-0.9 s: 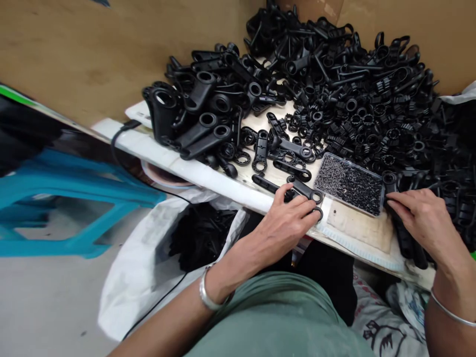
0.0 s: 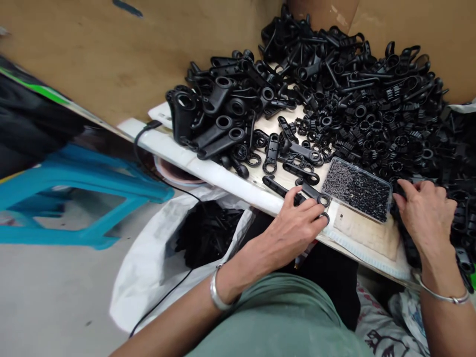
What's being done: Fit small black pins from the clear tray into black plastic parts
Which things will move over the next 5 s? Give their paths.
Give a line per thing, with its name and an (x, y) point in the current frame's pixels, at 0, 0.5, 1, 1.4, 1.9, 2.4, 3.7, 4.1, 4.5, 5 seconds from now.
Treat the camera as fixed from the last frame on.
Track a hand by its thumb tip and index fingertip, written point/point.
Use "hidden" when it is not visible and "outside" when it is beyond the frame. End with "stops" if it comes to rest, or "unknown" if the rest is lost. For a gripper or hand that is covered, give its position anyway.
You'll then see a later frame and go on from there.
black plastic arm with round socket: hidden hidden (414, 197) (414, 197) (414, 197) (414, 197) (410, 192) (401, 187) (407, 204) (407, 204)
long black plastic arm: hidden hidden hidden hidden hidden (415, 229) (452, 237) (428, 202) (423, 195) hidden
left hand: (319, 218)/(321, 225) (342, 201)/(336, 209) (321, 201)/(321, 210) (312, 215)/(316, 221) (310, 216)/(320, 219) (311, 217)/(321, 219) (400, 196)/(410, 191) (408, 197)/(407, 191) (374, 198)/(385, 201) (294, 211)/(306, 214)
right hand: (397, 193)/(400, 185) (390, 195)/(392, 188) (409, 191)/(405, 187) (420, 224)/(416, 220) (397, 233)/(397, 225) (434, 236)/(433, 229) outside/(463, 220) (440, 199)/(424, 185) (437, 190)/(422, 181) unknown

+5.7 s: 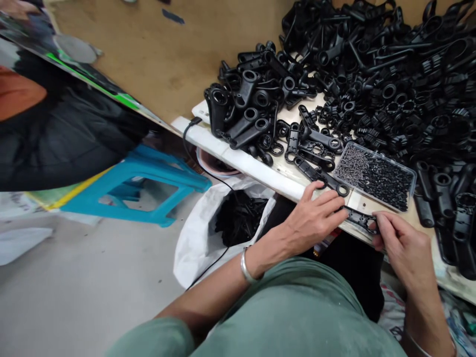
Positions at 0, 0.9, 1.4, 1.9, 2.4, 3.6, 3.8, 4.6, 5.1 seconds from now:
black plastic link with ring end: (360, 219) (358, 215) (365, 210) (368, 212) stops
small black pin: hidden hidden hidden (398, 214) (388, 209) (373, 176) (371, 176) (380, 192) (381, 195)
left hand: (338, 212)/(343, 214) (337, 210)/(336, 215) (343, 207)/(343, 213) (356, 166)/(355, 179) (351, 168)/(357, 174) (367, 179)/(369, 173) (365, 176)/(367, 166) (376, 191)/(382, 176) (376, 197)/(383, 183)
right hand: (377, 218)/(369, 219) (368, 207)/(368, 208) (391, 206)/(388, 203) (399, 218)/(396, 214) (392, 212)/(392, 207) (374, 180)/(374, 176) (373, 181)/(370, 179) (381, 196)/(383, 192) (383, 202)/(382, 198)

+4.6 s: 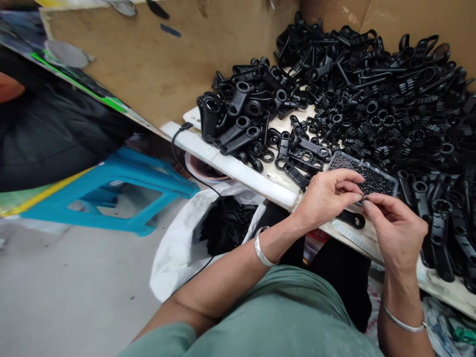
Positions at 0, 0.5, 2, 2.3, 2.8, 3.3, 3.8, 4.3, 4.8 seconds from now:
small black pin: (364, 198) (364, 201) (363, 206) (364, 206) (363, 207) (364, 208) (365, 210) stops
left hand: (359, 198)/(364, 183) (360, 203)/(366, 189) (358, 206)/(366, 190) (358, 207)/(367, 192) (358, 208)/(366, 193) (360, 212)/(366, 198) stops
right hand: (364, 202)/(366, 198) (366, 207)/(366, 204) (365, 210)/(366, 207) (364, 211)/(365, 209) (362, 212)/(364, 210) (364, 213)/(366, 208) (365, 215)/(366, 214) stops

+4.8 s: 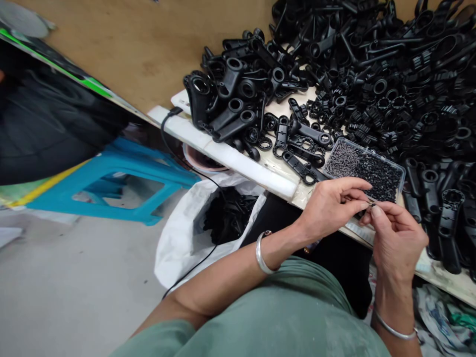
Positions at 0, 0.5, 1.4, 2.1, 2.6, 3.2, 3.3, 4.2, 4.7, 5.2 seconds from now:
black plastic link with ring end: (359, 214) (359, 214) (359, 214) (354, 211) (364, 232) (368, 234) (369, 234) (371, 235) (362, 226) (367, 229)
small black pin: (371, 204) (371, 205) (369, 204) (375, 220) (377, 224) (377, 225) (377, 226) (376, 226) (377, 230) (375, 230)
left hand: (367, 205)/(373, 189) (365, 206)/(373, 192) (363, 204)/(372, 191) (343, 211)/(337, 213) (361, 226)/(356, 229) (354, 228)/(361, 236) (356, 229)/(362, 236) (366, 228)/(368, 232) (352, 227)/(359, 223) (360, 225)/(365, 222)
right hand: (371, 208)/(373, 206) (372, 209)/(371, 204) (370, 208)/(372, 204) (375, 224)/(375, 221) (378, 224)/(378, 223) (378, 227)/(378, 225) (378, 227)/(377, 225) (377, 228)/(377, 225) (379, 234)/(378, 232) (378, 234)/(375, 233)

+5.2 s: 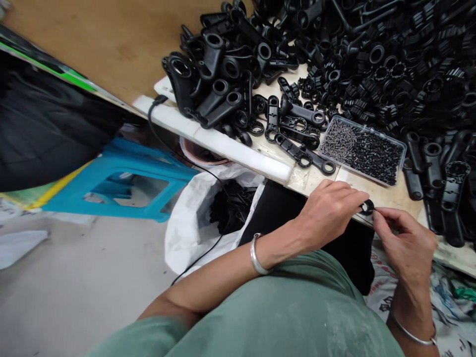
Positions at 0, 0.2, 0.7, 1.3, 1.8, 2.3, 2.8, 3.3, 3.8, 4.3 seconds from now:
left hand: (358, 204)/(363, 201) (356, 200)/(364, 203) (356, 199)/(360, 209) (355, 211)/(359, 204) (354, 210)/(359, 204) (354, 209)/(359, 205) (350, 212)/(358, 215) (351, 211)/(357, 216) (352, 210)/(357, 209) (358, 218)/(363, 213)
right hand: (377, 213)/(375, 212) (379, 213)/(375, 214) (376, 211)/(372, 213) (377, 214)/(374, 215) (370, 216)/(365, 216) (364, 213)/(364, 215) (362, 212)/(362, 214) (364, 210)/(363, 214) (359, 210)/(361, 219) (370, 213)/(386, 195)

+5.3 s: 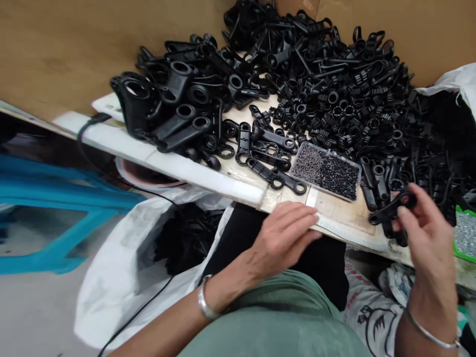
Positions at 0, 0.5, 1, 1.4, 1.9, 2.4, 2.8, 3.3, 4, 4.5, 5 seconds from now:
black plastic link with ring end: (392, 207) (393, 175) hidden hidden hidden hidden hidden hidden hidden hidden hidden
black plastic link with ring end: (291, 182) (291, 182) (301, 191) (313, 200) (328, 213) (306, 208) (311, 208) stops
small black pin: hidden hidden hidden hidden hidden hidden hidden hidden (341, 181) (336, 192) (333, 194)
left hand: (319, 231)/(320, 220) (279, 189)/(289, 188) (295, 189)/(297, 195) (298, 190)/(299, 196) (328, 209)/(323, 208) (277, 182)/(280, 186) (284, 182)/(290, 185) (313, 167)/(311, 180) (316, 172)/(321, 171) (324, 188)/(325, 178) (333, 198)/(329, 186)
right hand: (396, 206)/(408, 184) (393, 163)/(393, 156) (402, 194)/(405, 182) (370, 209)/(369, 195) (333, 216)/(335, 205) (327, 212)/(328, 210) (348, 191)/(346, 189) (346, 188)/(343, 184) (342, 183)/(342, 181) (338, 193)/(338, 188) (334, 200)/(339, 192)

